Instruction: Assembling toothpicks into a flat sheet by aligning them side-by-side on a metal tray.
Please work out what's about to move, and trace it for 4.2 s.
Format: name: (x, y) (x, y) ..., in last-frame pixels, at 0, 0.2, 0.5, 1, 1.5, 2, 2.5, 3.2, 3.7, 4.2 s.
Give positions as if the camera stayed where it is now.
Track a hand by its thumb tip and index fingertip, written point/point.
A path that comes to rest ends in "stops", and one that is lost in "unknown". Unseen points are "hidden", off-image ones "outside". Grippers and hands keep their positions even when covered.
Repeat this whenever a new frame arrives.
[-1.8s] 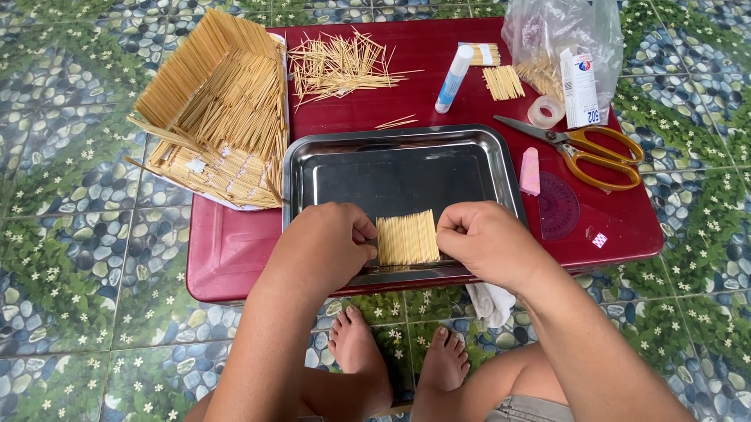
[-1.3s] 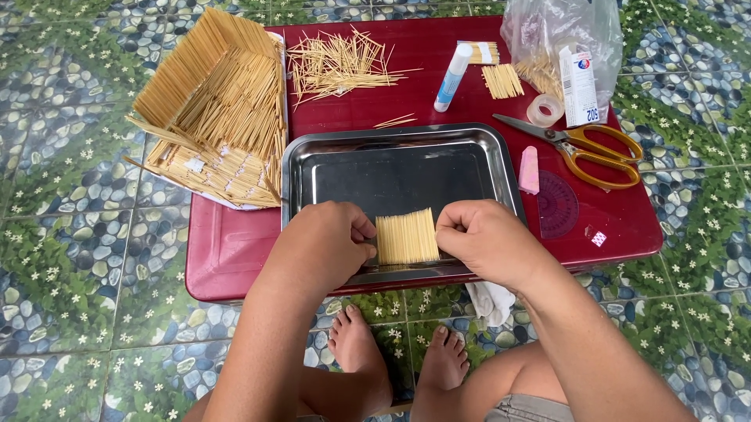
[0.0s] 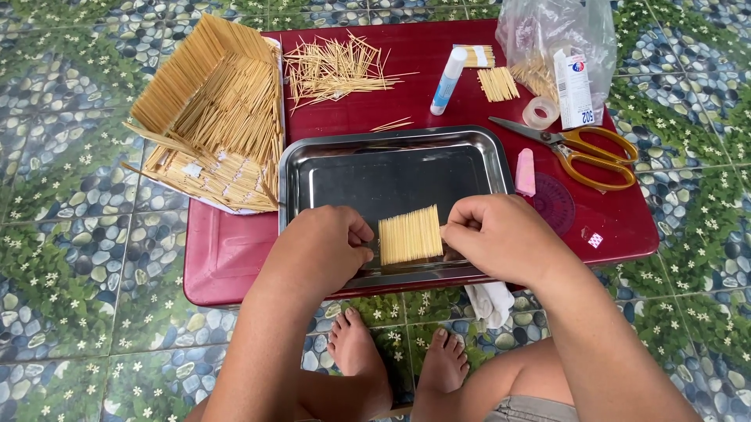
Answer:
left hand: (360, 254)/(365, 241) (360, 255)/(365, 241) (360, 255)/(364, 240) (361, 255)/(365, 241) (360, 255)/(365, 242) (362, 256)/(365, 242) (361, 257)/(366, 242) (364, 245)/(366, 236) (403, 246)/(415, 225) (406, 246)/(420, 232)
right hand: (447, 234)/(452, 248) (449, 233)/(451, 249) (459, 223)/(457, 236) (463, 250)/(456, 234) (459, 251)/(458, 235) (459, 249)/(464, 247) (471, 239)/(463, 235) (475, 224)/(464, 234) (467, 221)/(456, 230) (458, 222)/(444, 229)

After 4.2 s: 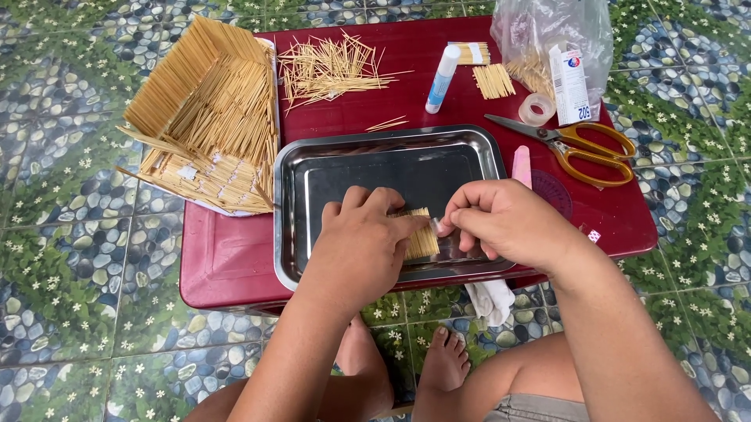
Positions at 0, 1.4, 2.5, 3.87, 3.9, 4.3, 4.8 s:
left hand: (404, 242)/(418, 229) (424, 226)/(419, 225) (414, 230)/(405, 233) (394, 233)/(395, 234) (394, 233)/(395, 234) (391, 234)/(397, 232) (386, 238)/(396, 232)
right hand: (456, 218)/(441, 226) (457, 219)/(445, 223) (444, 244)/(431, 224) stops

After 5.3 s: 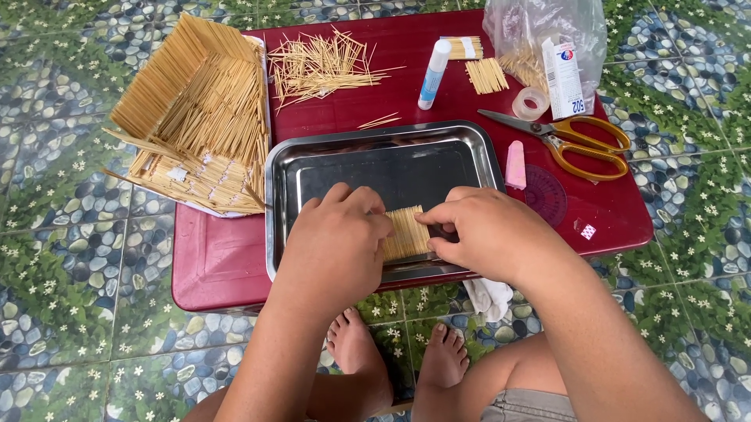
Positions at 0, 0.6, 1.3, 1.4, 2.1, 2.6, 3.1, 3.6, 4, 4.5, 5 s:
left hand: (376, 243)/(382, 239) (395, 266)/(413, 251) (378, 270)/(385, 259) (379, 269)/(385, 258) (397, 272)/(403, 252) (385, 272)/(392, 246) (369, 264)/(382, 243) (340, 255)/(350, 237) (354, 256)/(360, 231) (374, 250)/(375, 220) (378, 254)/(377, 219)
right hand: (435, 243)/(428, 224) (434, 244)/(431, 232) (437, 245)/(429, 227) (437, 247)/(428, 228) (434, 249)/(452, 270) (428, 245)/(448, 271) (429, 246)/(445, 272) (426, 235)/(438, 250) (437, 229)/(431, 213) (434, 215)/(430, 209) (438, 205)/(433, 204)

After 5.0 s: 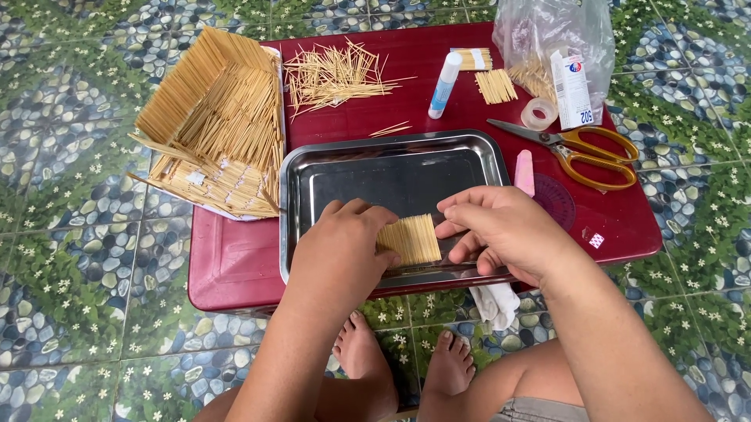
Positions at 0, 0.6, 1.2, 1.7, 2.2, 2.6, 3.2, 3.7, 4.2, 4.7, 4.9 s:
taped toothpick sheet: (408, 241) (409, 240) (406, 238) (398, 236) (404, 228) (400, 227) (398, 224) (384, 219) (381, 215) (394, 216) (390, 213)
left hand: (388, 257)/(387, 224) (391, 256)/(390, 227) (391, 258)/(390, 228) (366, 225)/(374, 209) (391, 259)/(375, 224) (401, 263)/(361, 235) (382, 253)/(362, 247) (373, 250)/(363, 250) (367, 237)/(363, 235) (374, 238)/(369, 238) (377, 237)/(368, 242)
right hand: (448, 211)/(442, 210) (451, 208)/(443, 203) (434, 221)/(435, 234) (413, 239)/(423, 254) (414, 223)/(426, 242) (410, 222)/(419, 238) (405, 222)/(410, 238) (403, 219)/(394, 227) (406, 226)/(390, 218) (417, 207)/(399, 223) (409, 210)/(393, 218)

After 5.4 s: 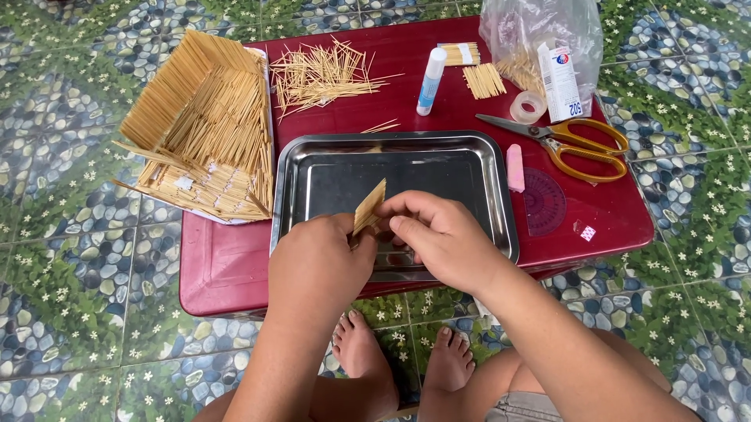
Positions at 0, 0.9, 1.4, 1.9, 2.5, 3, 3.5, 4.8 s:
taped toothpick sheet: (370, 209) (359, 215) (360, 213) (360, 213) (351, 208) (351, 205) (352, 206) (358, 210)
left hand: (365, 234)/(353, 253) (357, 238)/(343, 233) (359, 240)/(343, 227) (359, 237)/(344, 223) (356, 239)/(337, 219) (360, 238)/(340, 217) (361, 237)/(341, 218) (361, 240)/(347, 223)
right hand: (395, 221)/(374, 216) (407, 223)/(390, 220) (407, 224)/(391, 220) (405, 223)/(389, 221) (406, 227)/(390, 224) (403, 226)/(388, 224) (405, 231)/(392, 229) (403, 232)/(392, 223)

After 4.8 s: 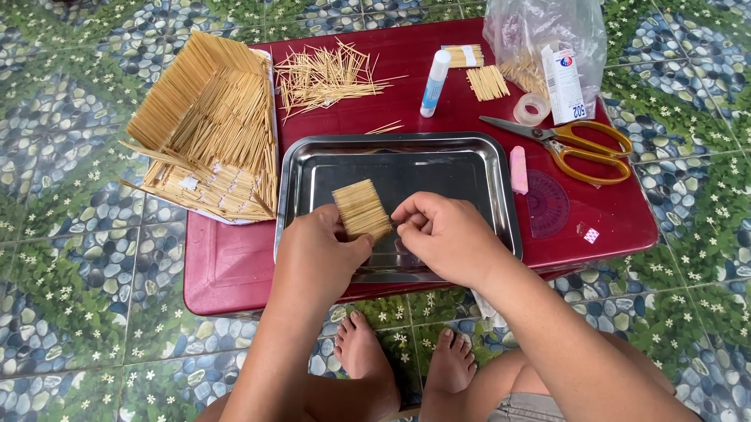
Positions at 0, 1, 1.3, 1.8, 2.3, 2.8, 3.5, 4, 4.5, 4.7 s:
taped toothpick sheet: (361, 211) (359, 214) (356, 212) (357, 216) (359, 215) (357, 214) (347, 199) stops
metal tray: (398, 205) (398, 205) (398, 205) (398, 205) (398, 213) (401, 228) (406, 246) stops
left hand: (364, 241)/(351, 223) (364, 245)/(352, 226) (366, 246)/(347, 221) (364, 245)/(347, 229) (361, 250)/(342, 233) (356, 247)/(337, 238) (357, 231)/(336, 222) (353, 234)/(334, 221) (358, 231)/(338, 213) (355, 230)/(333, 199)
right hand: (407, 232)/(396, 224) (379, 232)/(379, 232) (379, 229)/(378, 232) (415, 203)/(411, 181) (442, 174)/(444, 143) (463, 175)/(480, 177) (377, 229)/(372, 193) (362, 231)/(375, 231) stops

